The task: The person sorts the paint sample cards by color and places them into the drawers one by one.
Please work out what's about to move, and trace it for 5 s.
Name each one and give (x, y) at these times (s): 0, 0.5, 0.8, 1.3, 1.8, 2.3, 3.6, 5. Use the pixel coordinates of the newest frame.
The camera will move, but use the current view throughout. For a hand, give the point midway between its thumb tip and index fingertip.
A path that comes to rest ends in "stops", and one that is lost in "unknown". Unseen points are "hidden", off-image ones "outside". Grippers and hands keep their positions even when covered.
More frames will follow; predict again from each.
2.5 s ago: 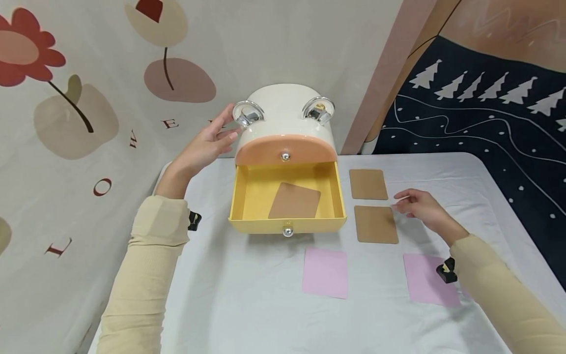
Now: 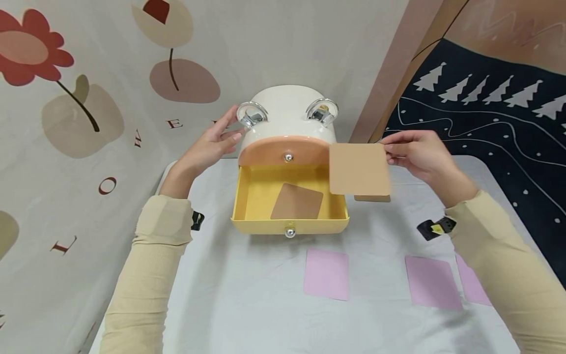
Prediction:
brown paint sample card: (359, 169) (317, 185) (310, 190) (307, 193) (301, 203) stops
brown paint sample card: (372, 198) (372, 198) (372, 198) (372, 198) (372, 198) (372, 198) (369, 185) (377, 194)
right hand: (374, 145) (332, 160) (325, 166) (319, 168) (330, 165) (367, 158) (378, 182) (390, 183)

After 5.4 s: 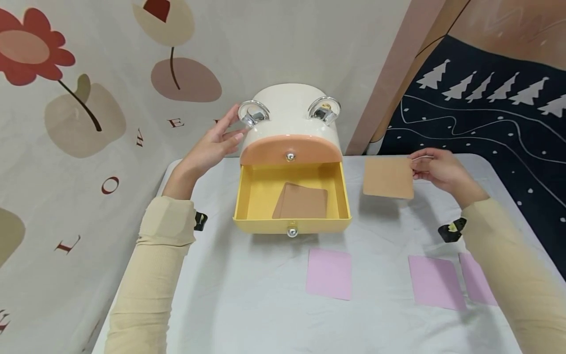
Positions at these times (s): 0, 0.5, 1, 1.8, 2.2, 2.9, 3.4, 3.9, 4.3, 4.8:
brown paint sample card: (388, 177) (378, 166) (332, 181) (307, 190) (302, 199) (302, 200) (302, 200) (302, 200) hidden hidden
yellow drawer: (292, 199) (292, 199) (292, 199) (292, 199) (292, 199) (292, 199) (292, 199) (293, 195) (291, 183) (291, 174)
right hand: (402, 161) (391, 144) (345, 156) (319, 167) (314, 173) (317, 195) (298, 246) (298, 233) (293, 204) (295, 185)

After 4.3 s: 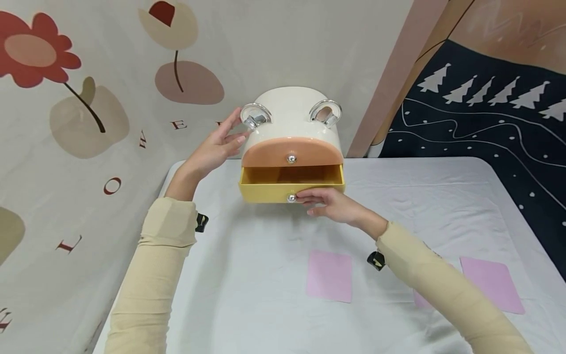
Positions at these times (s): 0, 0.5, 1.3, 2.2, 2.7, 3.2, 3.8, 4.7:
green drawer: hidden (292, 193) (291, 193) (292, 207) (294, 214) stops
right hand: (294, 206) (297, 187) (288, 201) (291, 238) (294, 256) (334, 222) (429, 212) (496, 263)

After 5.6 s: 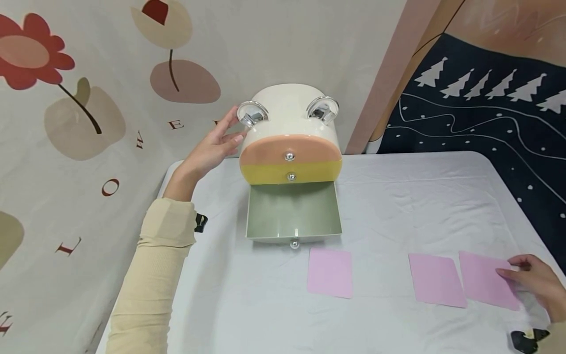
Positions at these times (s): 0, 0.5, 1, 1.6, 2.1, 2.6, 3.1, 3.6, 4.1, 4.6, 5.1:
pink paint sample card: (489, 280) (475, 253) (463, 228) (362, 208) (317, 206) (296, 217) stops

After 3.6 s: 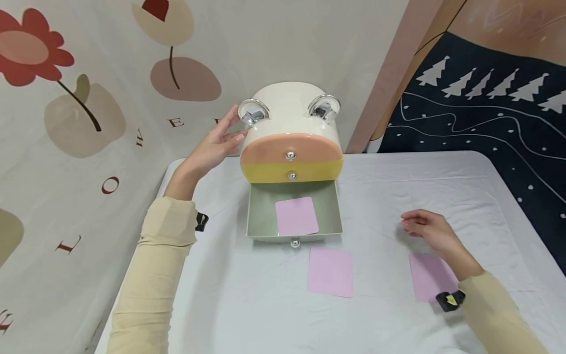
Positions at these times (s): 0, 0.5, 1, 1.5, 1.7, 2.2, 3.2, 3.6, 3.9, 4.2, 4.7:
pink paint sample card: (433, 277) (433, 277) (439, 280) (437, 283) (437, 283) (436, 284) (417, 224) (377, 205) (348, 202) (325, 204) (299, 211)
right hand: (396, 221) (442, 251) (444, 263) (445, 266) (442, 267) (445, 270) (433, 203) (392, 181) (362, 179) (337, 181) (308, 188)

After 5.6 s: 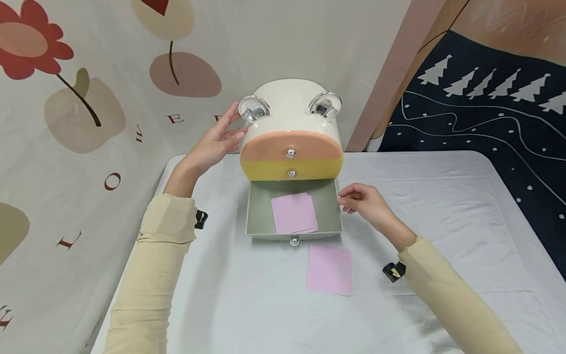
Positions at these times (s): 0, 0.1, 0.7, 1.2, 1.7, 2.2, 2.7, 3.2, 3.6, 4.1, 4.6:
pink paint sample card: (329, 269) (329, 269) (329, 269) (328, 269) (327, 272) (332, 271) (337, 259) (323, 217) (309, 204) (296, 206) (294, 215)
right hand: (332, 199) (337, 205) (345, 249) (340, 260) (343, 260) (346, 253) (349, 234) (335, 191) (320, 180) (308, 183) (310, 188)

